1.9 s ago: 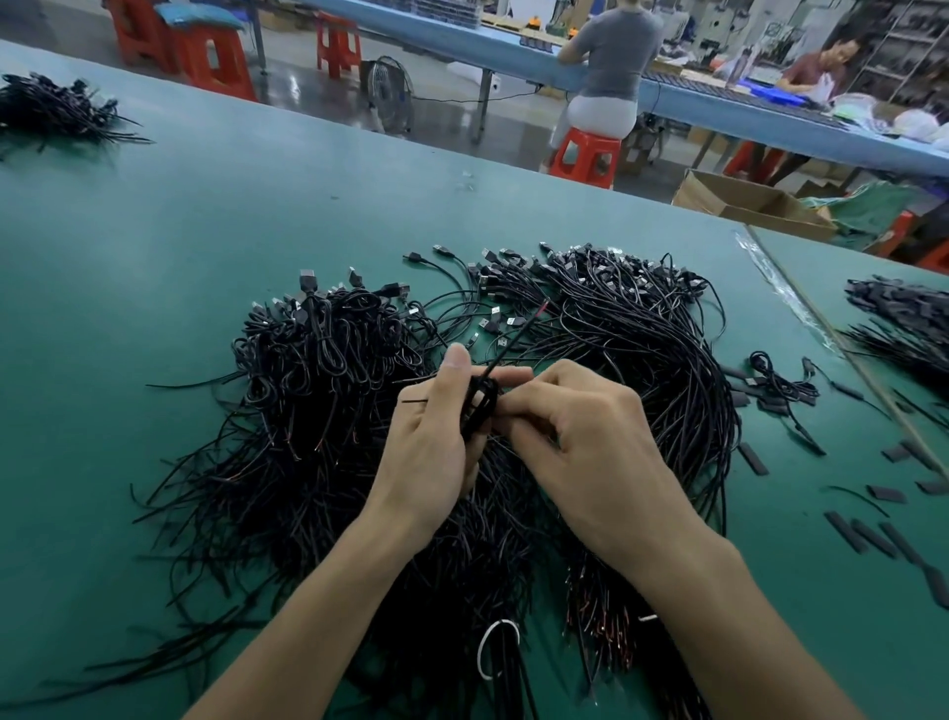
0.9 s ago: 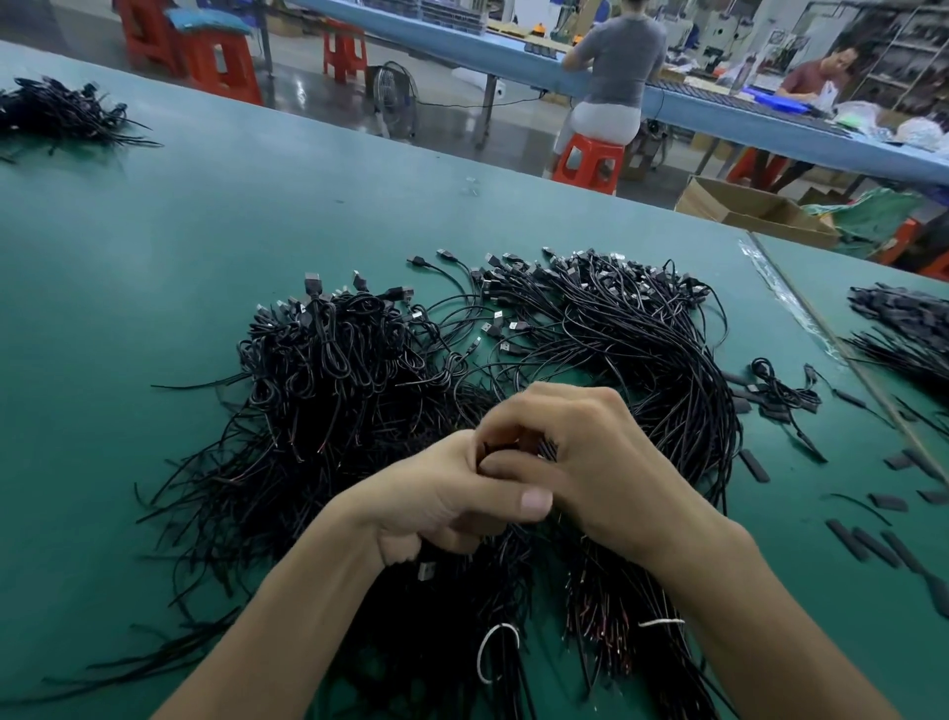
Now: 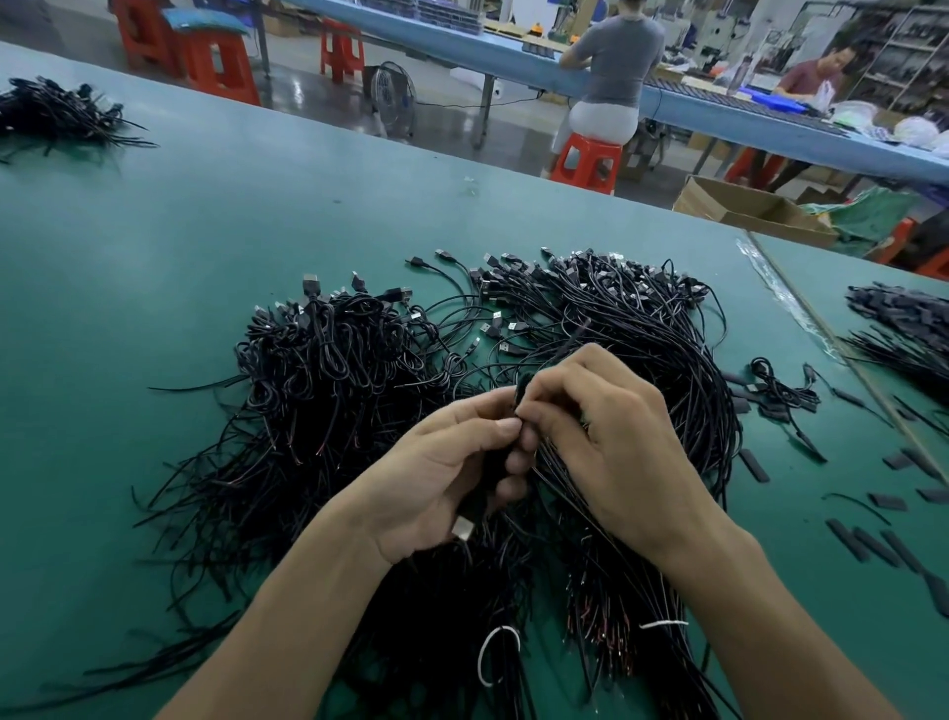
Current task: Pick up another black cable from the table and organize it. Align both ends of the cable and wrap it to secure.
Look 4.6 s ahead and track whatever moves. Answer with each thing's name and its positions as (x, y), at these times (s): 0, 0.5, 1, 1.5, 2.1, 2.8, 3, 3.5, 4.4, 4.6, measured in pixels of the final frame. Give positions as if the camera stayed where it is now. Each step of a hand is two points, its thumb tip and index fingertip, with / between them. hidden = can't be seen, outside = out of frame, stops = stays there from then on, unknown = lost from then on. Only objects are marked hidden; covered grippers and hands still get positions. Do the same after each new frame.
black USB cable: (497, 453) (505, 411) (487, 438) (495, 409) (512, 437) (494, 407) (499, 409) (327, 326) hidden hidden
black USB cable: hidden hidden hidden hidden hidden hidden hidden hidden (505, 423) (451, 381)
black twist tie: (517, 414) (505, 408) (502, 413) (498, 418) (503, 418) (508, 417) (509, 425) hidden hidden hidden
left hand: (528, 429)/(545, 417) (525, 401)/(520, 411) (552, 427)/(537, 427) (461, 368)/(537, 383) (536, 434)/(553, 432) (510, 408)/(539, 425) (513, 425)/(522, 404) (366, 317)/(332, 288) unknown
right hand: (526, 404)/(523, 407) (513, 404)/(510, 400) (527, 399)/(522, 409) (500, 419)/(501, 428) (541, 392)/(541, 395) (509, 421)/(497, 433) (510, 425)/(495, 445) (595, 428)/(594, 405) (366, 498)/(323, 501) (529, 396)/(517, 403)

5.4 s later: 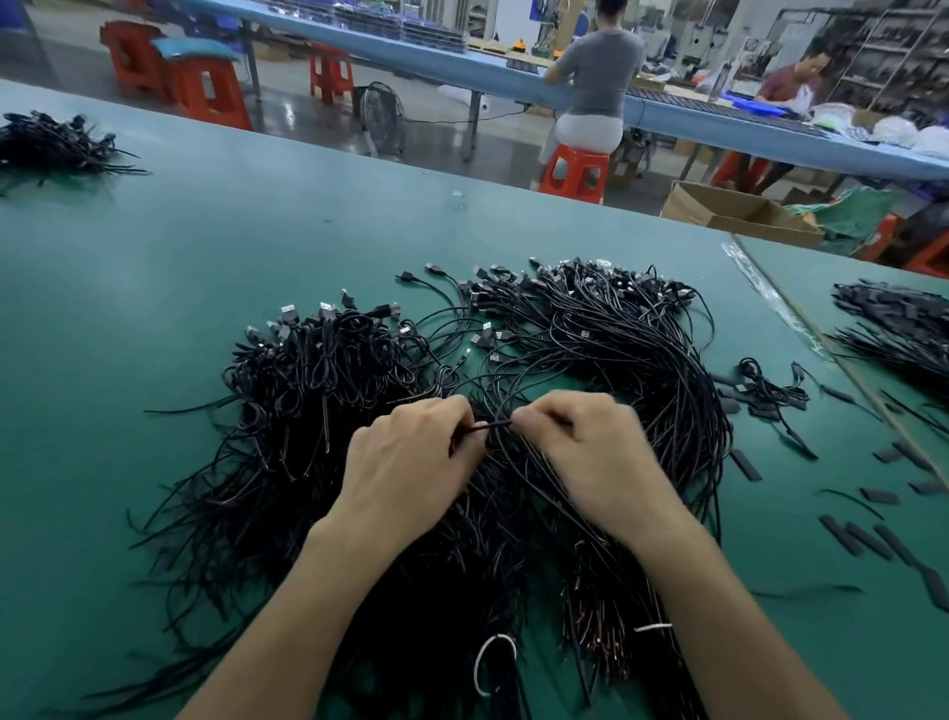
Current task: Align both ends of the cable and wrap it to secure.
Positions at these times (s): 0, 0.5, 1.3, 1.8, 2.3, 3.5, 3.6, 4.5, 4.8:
black USB cable: (492, 425) (509, 423) (484, 448) (446, 431) (469, 441) (461, 472) (458, 472) (414, 405) (431, 414)
left hand: (488, 419)/(459, 438) (491, 406)/(438, 445) (497, 390)/(506, 446) (440, 339)/(503, 362) (497, 386)/(497, 471) (501, 398)/(460, 470) (498, 398)/(508, 459) (404, 348)/(439, 420) (421, 356)/(454, 445)
right hand: (516, 408)/(516, 432) (532, 404)/(525, 439) (482, 431)/(486, 457) (470, 435)/(472, 478) (510, 393)/(510, 406) (492, 421)/(505, 425) (486, 420)/(502, 424) (501, 526)/(514, 527) (533, 430)/(539, 452)

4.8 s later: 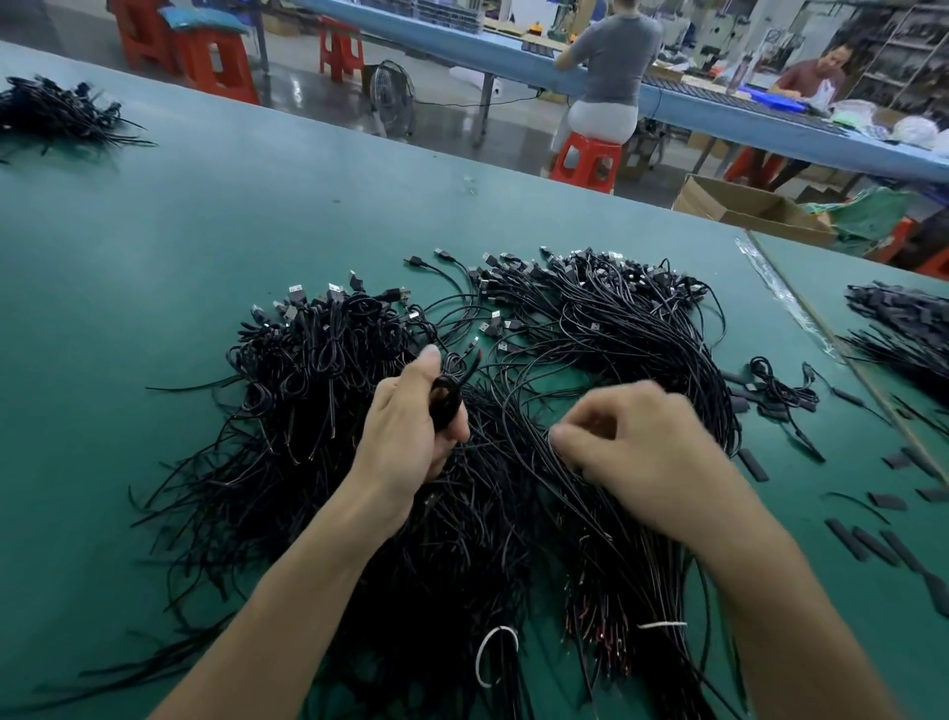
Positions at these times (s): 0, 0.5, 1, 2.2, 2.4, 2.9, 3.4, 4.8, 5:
black USB cable: (443, 404) (465, 412) (470, 407) (488, 466) (492, 474) (500, 487) (478, 504) (497, 414) (492, 391)
black twist tie: (543, 429) (441, 388) (455, 409) (491, 430) (493, 443) (497, 459) hidden (513, 385) (524, 386)
left hand: (434, 343)/(466, 438) (458, 351)/(516, 361) (441, 341)/(520, 365) (539, 529)/(531, 488) (541, 532)/(520, 500) (538, 545)/(531, 519) (531, 501)/(524, 483) (512, 383)/(548, 365) (517, 386)/(539, 331)
right hand: (548, 425)/(553, 447) (489, 424)/(471, 430) (485, 427)/(474, 429) (498, 446)/(481, 426) (499, 463)/(486, 442) (496, 484)/(481, 453) (508, 443)/(506, 446) (517, 388)/(509, 401) (523, 382)/(515, 400)

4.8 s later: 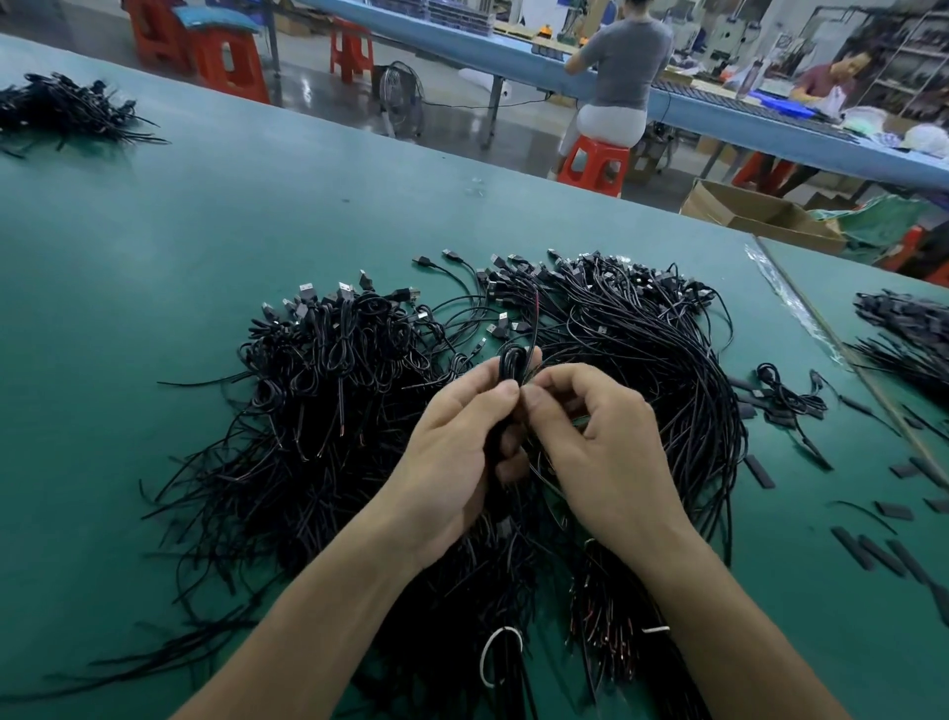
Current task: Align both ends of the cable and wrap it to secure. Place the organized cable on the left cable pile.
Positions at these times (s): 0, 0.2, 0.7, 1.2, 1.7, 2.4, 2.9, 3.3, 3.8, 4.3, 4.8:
black USB cable: (504, 416) (500, 393) (503, 406) (499, 418) (506, 404) (540, 390) (510, 402) (507, 425) (516, 410) (388, 323) (292, 332)
black twist tie: (520, 387) (531, 389) (515, 409) (540, 404) (509, 415) (512, 412) (514, 409) (519, 413) (524, 417) hidden hidden
left hand: (519, 385)/(555, 368) (524, 388)/(547, 334) (479, 352)/(504, 363) (535, 397)/(530, 397) (469, 344)/(554, 378) (554, 420)/(556, 440) (459, 336)/(560, 365) (555, 465)/(542, 372) (530, 424)/(542, 412) (405, 333)/(411, 290) (330, 330)/(322, 321)
right hand: (524, 390)/(516, 403) (530, 384)/(522, 403) (511, 409)/(507, 421) (545, 393)/(540, 406) (514, 420)/(501, 422) (558, 376)/(550, 376) (515, 411)/(503, 418) (527, 423)/(518, 434) (526, 410)/(514, 418) (556, 463)/(565, 442) (539, 452)/(534, 451)

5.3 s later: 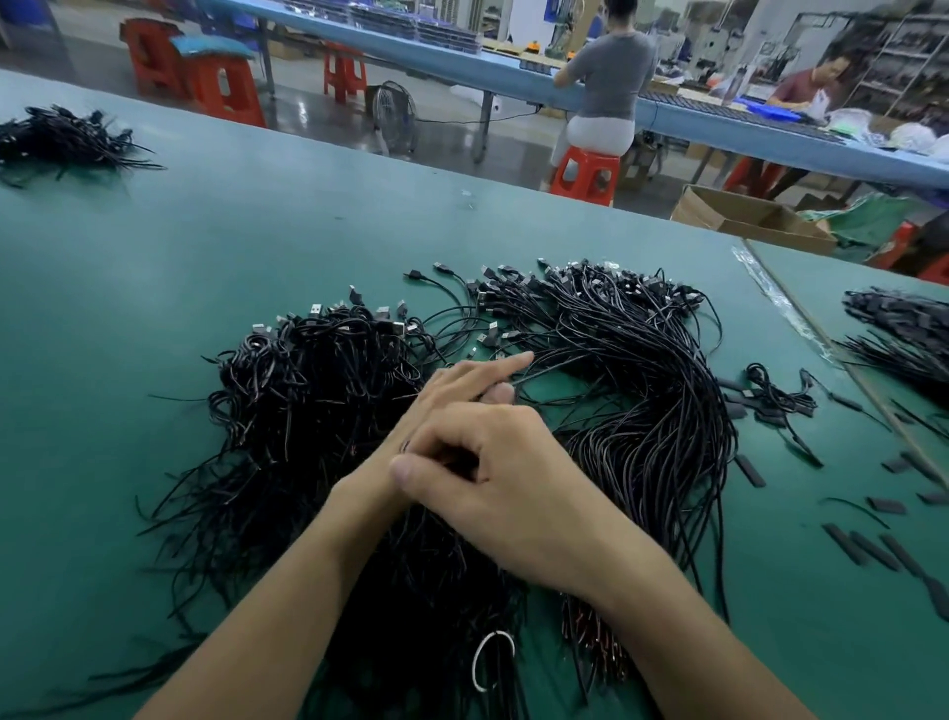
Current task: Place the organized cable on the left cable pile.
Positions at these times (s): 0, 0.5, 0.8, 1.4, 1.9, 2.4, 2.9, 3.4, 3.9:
black USB cable: (460, 453) (471, 377) (498, 392) (527, 375) (458, 441) (466, 432) (485, 442) (448, 423) (476, 479)
left hand: (484, 390)/(514, 374) (400, 322)/(357, 375) (479, 385)/(438, 417) (491, 396)/(436, 467) (446, 350)/(496, 378) (501, 370)/(470, 461) (498, 379)/(517, 428) (438, 330)/(497, 353) (519, 402)/(525, 497)
right hand: (392, 460)/(398, 480) (640, 417)/(644, 448) (538, 425)/(519, 368) (578, 358)/(567, 380) (473, 458)/(476, 480) (513, 394)/(504, 418) (488, 418)/(495, 442) (481, 430)/(484, 473) (491, 444)/(513, 457)

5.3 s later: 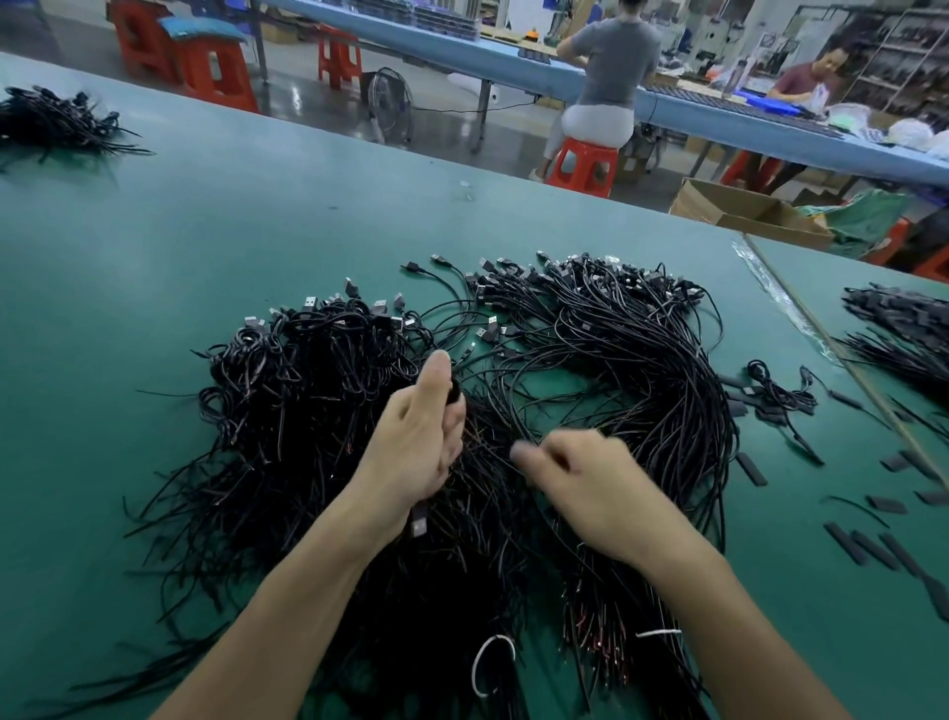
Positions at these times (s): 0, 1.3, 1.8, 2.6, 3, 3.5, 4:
black USB cable: (449, 401) (501, 441) (496, 424) (477, 398) (472, 395) (464, 432) (488, 465)
black twist tie: hidden (508, 398) (502, 418) (423, 392) (426, 392) (432, 394) (480, 439)
left hand: (448, 349)/(455, 433) (492, 382)/(547, 378) (473, 356)/(548, 356) (452, 339)/(517, 346) (440, 336)/(506, 412) (467, 347)/(450, 440) (550, 547)/(495, 503)
right hand: (510, 441)/(538, 489) (506, 410)/(515, 397) (506, 405)/(528, 400) (483, 413)/(457, 401) (476, 421)/(477, 406) (479, 455)/(472, 447) (487, 441)/(465, 412)

